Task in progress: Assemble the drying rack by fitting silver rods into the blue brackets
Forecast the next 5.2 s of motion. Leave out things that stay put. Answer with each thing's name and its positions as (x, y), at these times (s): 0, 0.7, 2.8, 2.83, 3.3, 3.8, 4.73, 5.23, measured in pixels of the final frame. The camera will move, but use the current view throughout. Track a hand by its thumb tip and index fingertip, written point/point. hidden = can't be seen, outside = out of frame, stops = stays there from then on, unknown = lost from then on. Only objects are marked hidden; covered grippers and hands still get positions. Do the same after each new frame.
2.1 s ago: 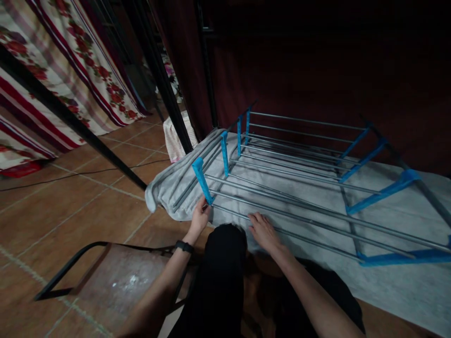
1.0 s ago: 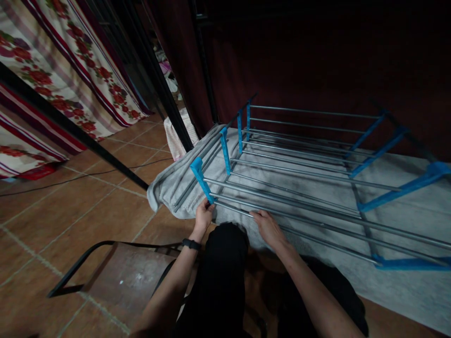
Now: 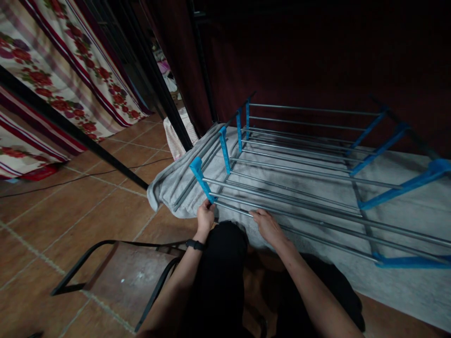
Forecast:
drying rack with blue brackets: (300, 181) (299, 181) (292, 163) stops
silver rod: (285, 229) (285, 225) (273, 216) (273, 216) (271, 220) (271, 219) (267, 215) hidden
left hand: (215, 205)/(216, 201) (215, 206)/(217, 201) (321, 231)/(337, 234) (321, 232)/(338, 234) (322, 235)/(337, 238) (323, 236)/(340, 239) (316, 234)/(336, 242) unknown

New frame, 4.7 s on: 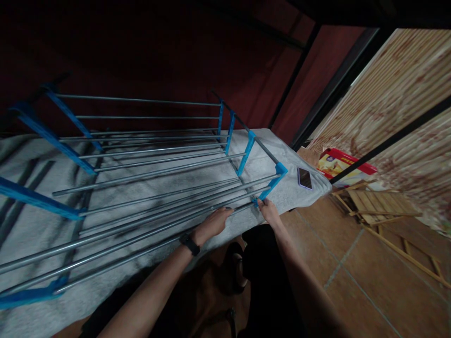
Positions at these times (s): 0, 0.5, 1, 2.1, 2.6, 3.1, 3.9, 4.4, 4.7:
drying rack with blue brackets: (173, 169) (173, 167) (173, 168) (171, 169) (172, 171) (176, 178) (160, 192) (168, 191) (167, 190)
silver rod: (176, 236) hidden hidden (173, 240) (172, 240) (181, 241) (188, 243) stops
silver rod: (180, 208) (180, 208) (180, 208) (180, 208) (180, 208) (180, 208) (207, 210) (213, 211) (215, 211)
right hand: (259, 200)/(257, 206) (258, 200)/(257, 206) (258, 201)/(256, 207) (258, 209)/(255, 205) (258, 209)/(256, 203) (256, 218)/(260, 209) (146, 257)/(121, 254) (131, 254)/(103, 254) (134, 257)/(112, 254)

